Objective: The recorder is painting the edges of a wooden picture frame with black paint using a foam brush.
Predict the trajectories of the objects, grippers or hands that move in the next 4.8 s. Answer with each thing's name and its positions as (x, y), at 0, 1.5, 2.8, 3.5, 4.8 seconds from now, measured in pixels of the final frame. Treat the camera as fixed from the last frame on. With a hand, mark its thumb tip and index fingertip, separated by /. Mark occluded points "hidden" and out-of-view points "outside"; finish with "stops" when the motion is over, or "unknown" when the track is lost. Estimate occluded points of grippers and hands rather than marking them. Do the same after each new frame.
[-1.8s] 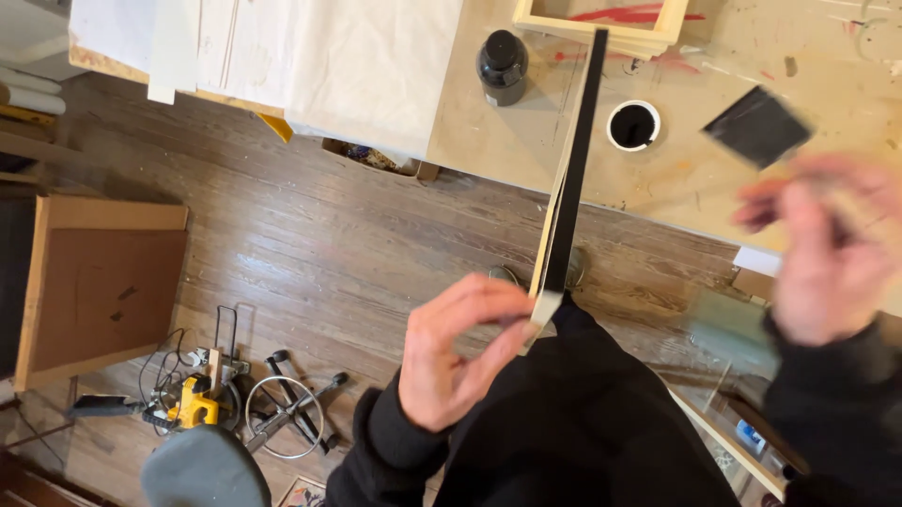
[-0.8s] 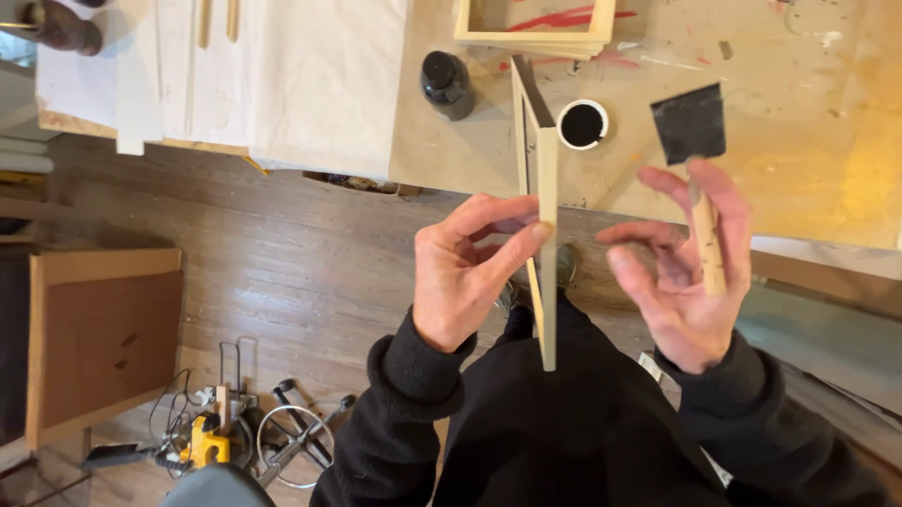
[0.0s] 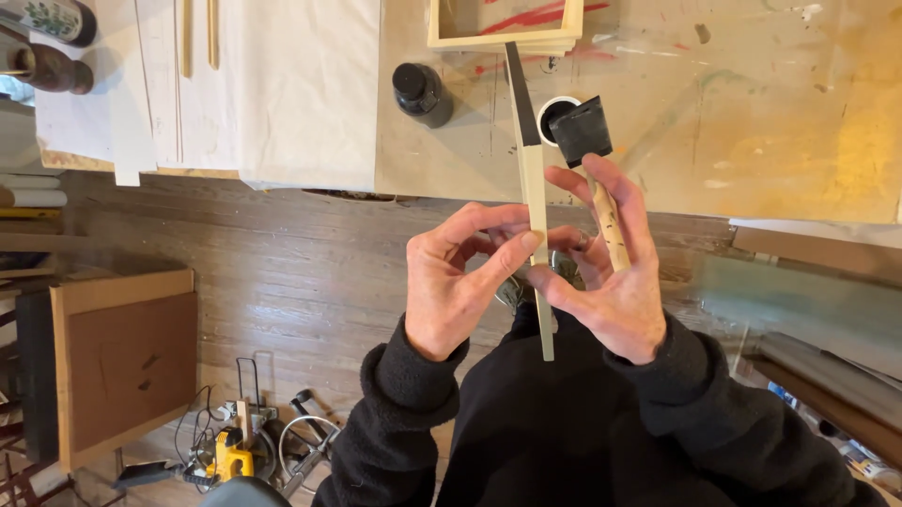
wooden picture frame with black-painted edges: (533, 200) (534, 247) (592, 188) (672, 211) (627, 178)
black foam brush with wooden handle: (593, 176) (602, 181) (654, 217) (730, 207) hidden
left hand: (531, 241)/(530, 215) (528, 330)/(531, 308) (576, 235)/(588, 198) (677, 314)/(687, 276) (382, 390)/(394, 369)
right hand: (535, 278)/(588, 157) (561, 271)/(594, 157) (587, 327)/(658, 204) (655, 317)/(736, 180) unknown

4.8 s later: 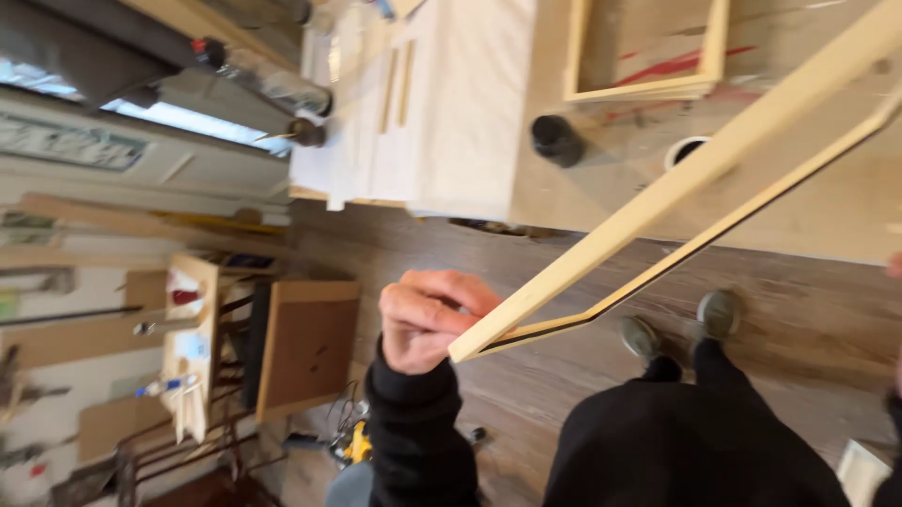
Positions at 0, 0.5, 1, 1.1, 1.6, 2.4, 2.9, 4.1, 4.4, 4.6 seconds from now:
wooden picture frame with black-painted edges: (691, 204) (655, 219) (647, 240) (645, 231) (611, 249) (613, 250) (610, 251) (635, 268) (646, 278) (642, 276)
black foam brush with wooden handle: hidden hidden outside (893, 352) (738, 364) (734, 360) (719, 362) (812, 181) (808, 228) (807, 251)
left hand: (476, 345)/(486, 333) (461, 348)/(466, 343) (583, 395)/(592, 379) (589, 401)/(599, 383) (590, 407)/(592, 383) (588, 404)/(592, 382) (587, 403)/(590, 381) (586, 425)/(590, 407) (583, 436)/(588, 419) (582, 432)/(587, 415)

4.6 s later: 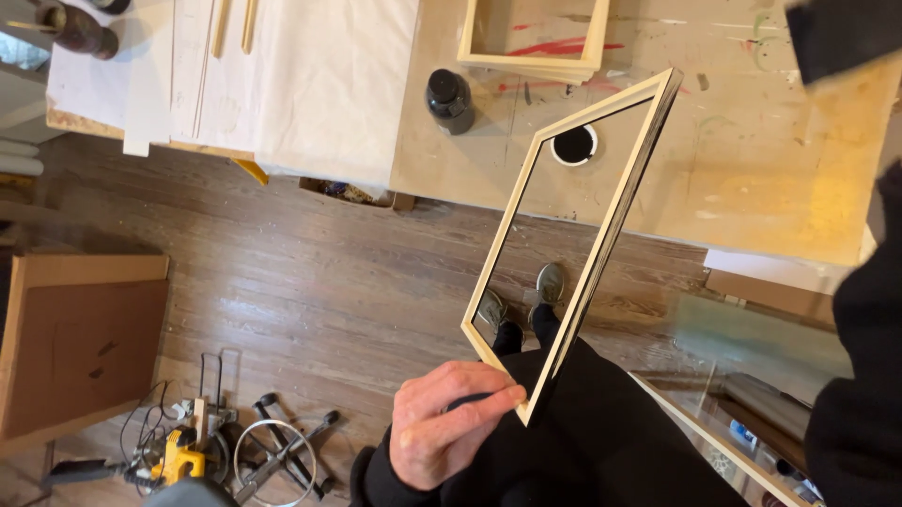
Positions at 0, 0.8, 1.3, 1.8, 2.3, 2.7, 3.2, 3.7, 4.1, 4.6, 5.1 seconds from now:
wooden picture frame with black-painted edges: (561, 242) (565, 224) (568, 224) (568, 228) (573, 241) (572, 245) (573, 250) (575, 261) (579, 269) (577, 270) (590, 254)
black foam brush with wooden handle: (712, 217) (702, 318) (713, 316) (725, 317) (768, 174) (841, 125) (820, 136) (858, 18) (842, 59) (856, 57) (742, 306)
left hand: (504, 406)/(515, 390) (511, 395)/(523, 376) (511, 397)/(523, 380) (511, 399)/(522, 383) (512, 409)/(523, 392) (510, 412)/(518, 396) (511, 418)/(517, 402) (512, 426)/(515, 410) (517, 428)/(520, 412) (517, 430)/(520, 413) (522, 417)/(531, 405)

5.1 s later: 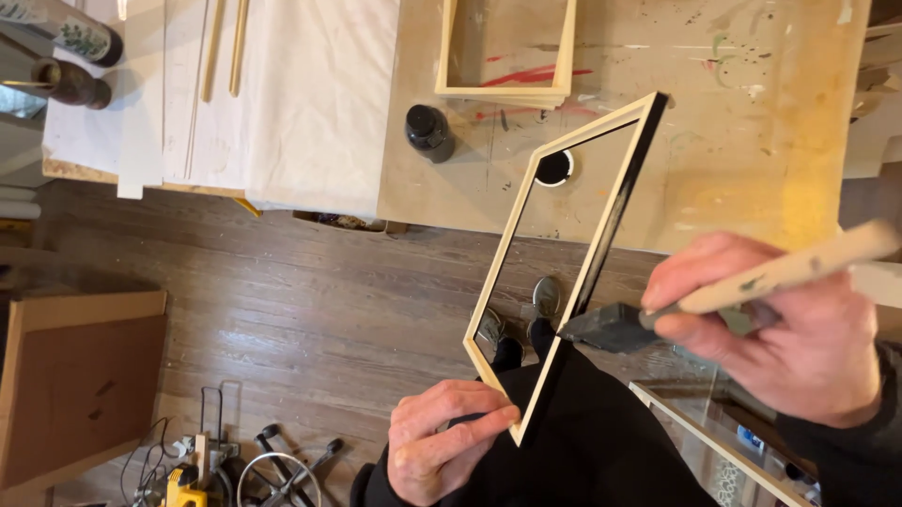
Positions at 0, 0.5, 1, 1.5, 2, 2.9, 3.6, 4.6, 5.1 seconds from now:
wooden picture frame with black-painted edges: (558, 263) (558, 267) (553, 266) (553, 263) (555, 264) (550, 260) (537, 254) (540, 256) (549, 259)
black foam brush with wooden handle: (691, 306) (747, 212) (761, 141) (771, 168) (756, 175) (715, 345) (718, 266) (710, 195) (713, 207)
right hand: (678, 300)/(671, 287) (720, 208)/(736, 181) (743, 173)/(744, 154) (741, 204)/(753, 173) (722, 210)/(723, 201) (684, 338)/(696, 311) (685, 265)/(696, 243) (681, 209)/(684, 200) (684, 222)/(680, 210)

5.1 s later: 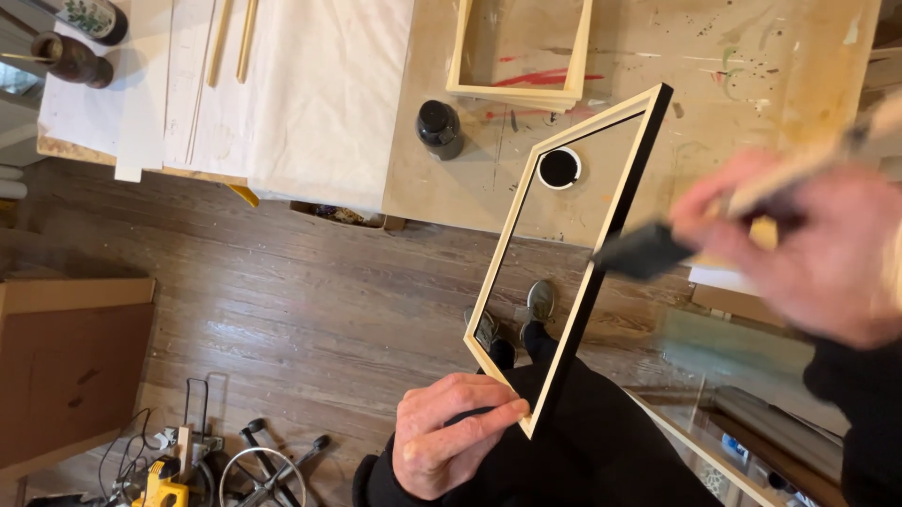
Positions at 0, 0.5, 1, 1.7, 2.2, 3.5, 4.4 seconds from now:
wooden picture frame with black-painted edges: (561, 256) (549, 244) (543, 237) (542, 249) (545, 219) (559, 209) (587, 197)
black foam brush with wooden handle: (726, 211) (760, 178) (656, 332) (709, 101) (803, 54) (756, 328) (838, 302)
left hand: (511, 419)/(519, 404) (507, 407)/(516, 390) (513, 396)/(523, 376) (515, 409)/(524, 389) (512, 353)/(522, 325) (501, 142)/(496, 122) (503, 128)/(504, 103)
right hand: (696, 225)/(692, 213) (784, 167)/(773, 181) (626, 351)/(624, 332) (696, 94)/(699, 99) (810, 98)/(790, 117) (608, 348)/(757, 327) (667, 309)/(834, 306)

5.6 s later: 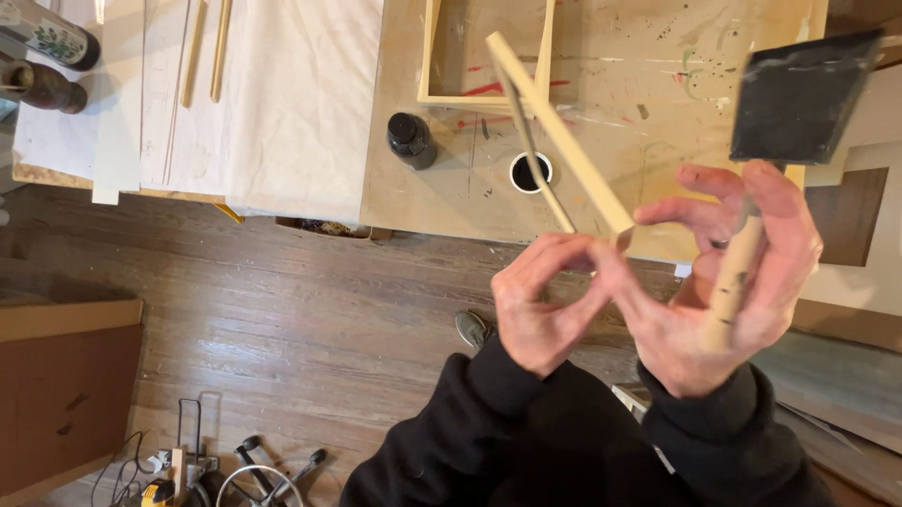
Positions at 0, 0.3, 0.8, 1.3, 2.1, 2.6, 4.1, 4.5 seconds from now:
wooden picture frame with black-painted edges: (552, 155) (444, 223) (415, 323) (426, 319) (437, 313) (437, 297) (465, 284) (467, 284)
black foam brush with wooden handle: (761, 190) (714, 195) (559, 153) (556, 152) (571, 154) (602, 166) (562, 342) (553, 356)
left hand: (614, 271)/(605, 241) (487, 357)/(477, 334) (434, 428)/(427, 410) (440, 417)/(433, 401) (447, 411)/(442, 396) (447, 398)/(442, 383) (464, 394)/(458, 380) (466, 394)/(459, 380)
right hand: (604, 245)/(758, 177) (686, 210)/(688, 188) (550, 152)/(556, 151) (550, 150)/(554, 149) (564, 151)/(569, 151) (600, 160)/(605, 170) (553, 359)/(544, 344) (543, 368)/(534, 351)

